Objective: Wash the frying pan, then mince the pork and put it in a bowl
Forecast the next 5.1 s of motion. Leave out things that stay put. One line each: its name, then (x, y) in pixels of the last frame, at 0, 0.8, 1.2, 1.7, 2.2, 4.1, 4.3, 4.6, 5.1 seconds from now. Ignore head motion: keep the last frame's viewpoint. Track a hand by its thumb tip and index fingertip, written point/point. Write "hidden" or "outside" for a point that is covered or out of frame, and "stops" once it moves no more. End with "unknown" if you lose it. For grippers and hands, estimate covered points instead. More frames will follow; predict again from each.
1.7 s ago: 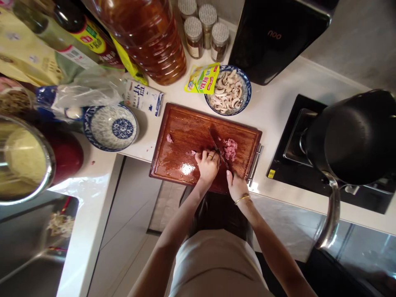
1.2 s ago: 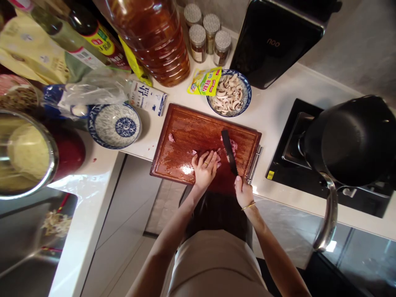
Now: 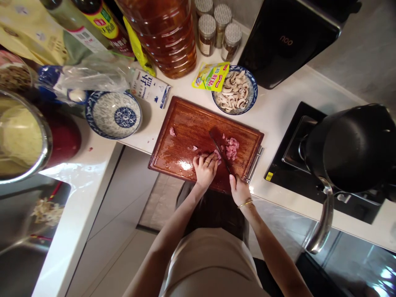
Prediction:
black cleaver: (220, 148) (221, 151) (232, 149) (228, 150) (220, 149) (222, 141) (225, 142) (222, 147) (220, 146)
right hand: (231, 175)/(230, 177) (233, 176)/(230, 179) (241, 172)/(236, 182) (239, 174)/(235, 180) (231, 175)/(232, 177) (232, 165)/(229, 165) (236, 167)/(233, 166) (232, 175)/(231, 175) (230, 169)/(229, 166)

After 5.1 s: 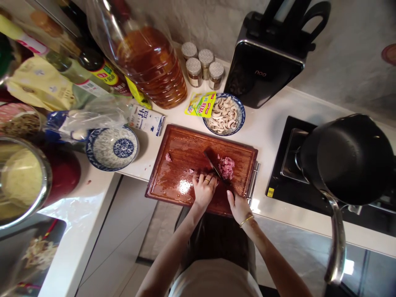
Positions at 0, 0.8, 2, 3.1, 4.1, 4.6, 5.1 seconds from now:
black cleaver: (216, 167) (215, 169) (217, 171) (218, 168) (236, 169) (219, 170) (214, 162)
left hand: (216, 180)/(217, 179) (214, 182)/(215, 178) (214, 182)/(215, 179) (208, 179)/(206, 173) (220, 174)/(222, 171) (216, 183)/(220, 179) (216, 182)/(220, 179)
right hand: (228, 191)/(227, 187) (228, 194)/(228, 191) (231, 199)/(230, 197) (233, 190)/(230, 202) (247, 193)/(240, 205) (233, 197)/(231, 198) (226, 188)/(226, 187)

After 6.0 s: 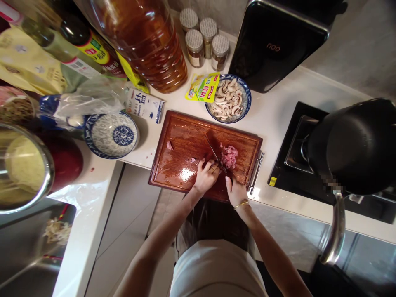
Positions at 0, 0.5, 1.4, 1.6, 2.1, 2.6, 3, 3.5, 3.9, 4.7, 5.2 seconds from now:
black cleaver: (216, 150) (219, 157) (218, 155) (218, 155) (213, 154) (219, 156) (219, 160) (222, 155) (224, 159) (234, 159) (237, 158)
left hand: (219, 170)/(221, 168) (213, 170)/(215, 167) (216, 171)/(217, 166) (215, 172)/(216, 167) (218, 171)/(218, 168) (217, 171)/(218, 168) (216, 170)/(217, 169) (216, 171)/(217, 168) (217, 177)/(216, 171) (215, 168)/(218, 170) (219, 167)/(221, 159)

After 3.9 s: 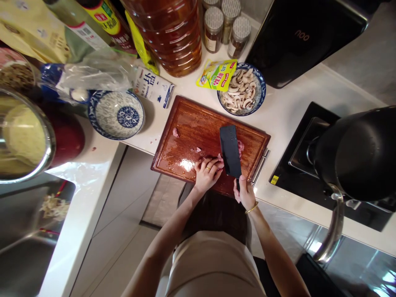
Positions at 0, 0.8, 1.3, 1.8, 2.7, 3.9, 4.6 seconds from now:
black cleaver: (230, 152) (240, 153) (243, 153) (233, 158) (230, 155) (230, 145) (222, 158)
piece of raw pork: (216, 162) (213, 160) (218, 157) (220, 162) (221, 159) (222, 156) (217, 163)
left hand: (221, 170)/(221, 164) (221, 160)/(222, 162) (224, 160)/(227, 152) (224, 156)/(228, 153) (226, 152)/(227, 152) (224, 159)/(229, 153) (221, 168)/(225, 164)
right hand: (241, 175)/(235, 187) (248, 174)/(240, 188) (249, 180)/(242, 187) (235, 184)/(229, 187) (231, 178)/(227, 181) (238, 173)/(235, 169) (232, 183)/(233, 182)

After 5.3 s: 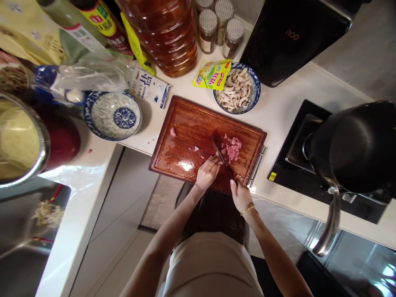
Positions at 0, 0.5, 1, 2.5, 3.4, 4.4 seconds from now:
black cleaver: (221, 156) (218, 145) (222, 157) (227, 150) (224, 153) (222, 154)
right hand: (233, 182)/(232, 185) (228, 168)/(227, 168) (233, 181)/(232, 182) (235, 179)/(230, 180) (232, 180)/(228, 180) (231, 181)/(227, 183)

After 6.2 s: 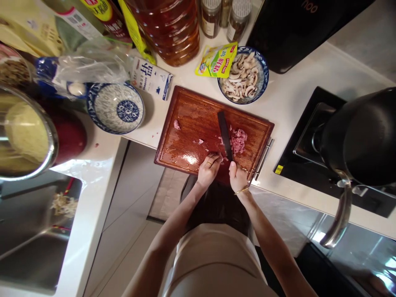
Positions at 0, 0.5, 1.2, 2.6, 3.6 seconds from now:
black cleaver: (223, 154) (223, 155) (218, 149) (222, 139) hidden
left hand: (220, 163)/(224, 159) (220, 163)/(223, 160) (220, 162)/(223, 162) (217, 165)/(219, 161) (215, 166)/(215, 159)

